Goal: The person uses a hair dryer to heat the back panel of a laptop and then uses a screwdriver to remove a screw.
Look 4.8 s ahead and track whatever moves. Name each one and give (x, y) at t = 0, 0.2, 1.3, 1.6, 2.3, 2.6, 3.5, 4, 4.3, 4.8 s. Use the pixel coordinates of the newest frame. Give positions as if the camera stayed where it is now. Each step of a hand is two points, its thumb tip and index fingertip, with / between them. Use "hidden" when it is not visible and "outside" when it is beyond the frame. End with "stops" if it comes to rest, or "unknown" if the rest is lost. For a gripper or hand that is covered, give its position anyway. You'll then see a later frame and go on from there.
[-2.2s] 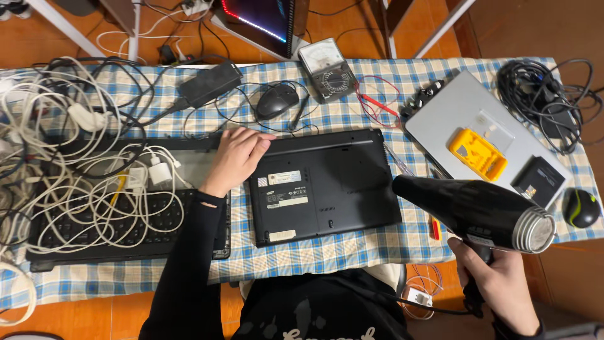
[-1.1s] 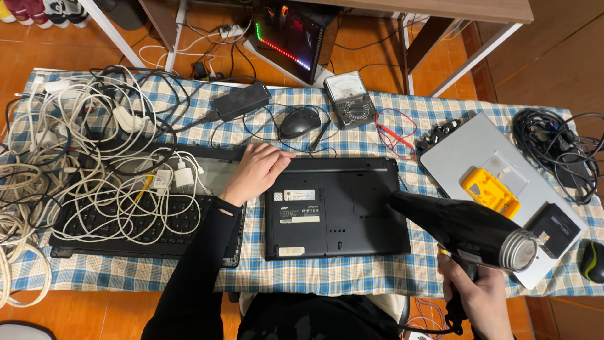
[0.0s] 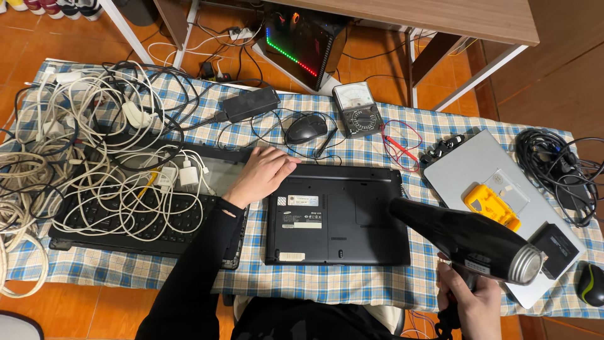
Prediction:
black hair dryer: (474, 241) (475, 240) (460, 231) (452, 231) (382, 212) (370, 209) (349, 225) (362, 251) (358, 259) (349, 275)
left hand: (294, 167)/(297, 162) (293, 166)/(297, 161) (290, 165)/(294, 163) (287, 161)/(291, 152) (253, 136)/(276, 135) (245, 135)/(267, 129) (238, 130)/(261, 123) (238, 132)/(263, 129) (240, 131)/(266, 130) (241, 131)/(266, 134)
right hand: (445, 268)/(442, 265) (445, 266)/(442, 267) (433, 258)/(430, 252) (424, 255)/(423, 259) (366, 242)/(367, 248) (353, 238)/(355, 244) (340, 261)/(340, 260) (358, 287)/(352, 285) (356, 295)/(350, 290) (352, 309)/(349, 285)

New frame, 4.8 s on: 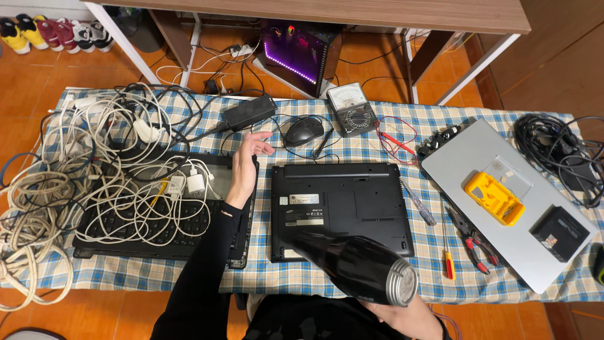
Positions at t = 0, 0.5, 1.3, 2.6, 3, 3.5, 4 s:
black hair dryer: (359, 267) (363, 263) (383, 284) (471, 236) (439, 208) (432, 202) (425, 204)
left hand: (246, 135)/(270, 136) (247, 134)/(272, 135) (249, 133)/(274, 137) (247, 136)/(270, 139) (245, 137)/(268, 140) (230, 181)/(246, 173) (264, 234)/(268, 222)
right hand: (363, 300)/(359, 277) (363, 296)/(358, 281) (385, 322)/(384, 306) (447, 264)/(449, 265) (415, 233)/(418, 239) (410, 230)/(410, 239) (403, 231)/(402, 240)

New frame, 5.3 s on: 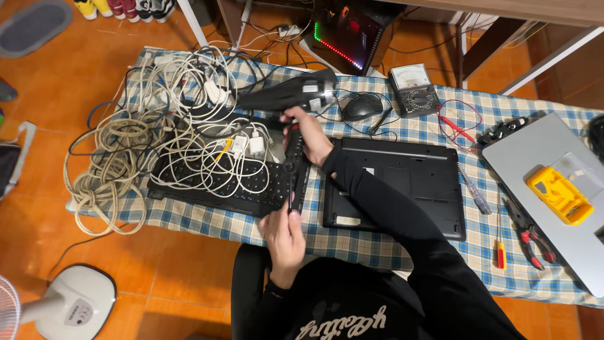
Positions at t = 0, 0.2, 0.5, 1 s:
black hair dryer: (294, 95) (290, 111) stops
left hand: (297, 214)/(292, 196) (289, 218)/(285, 205) (300, 222)/(293, 204) (383, 144)/(384, 129)
right hand: (289, 110)/(284, 121) (290, 127)/(306, 149) (375, 149)/(369, 144) (420, 167)/(418, 151)

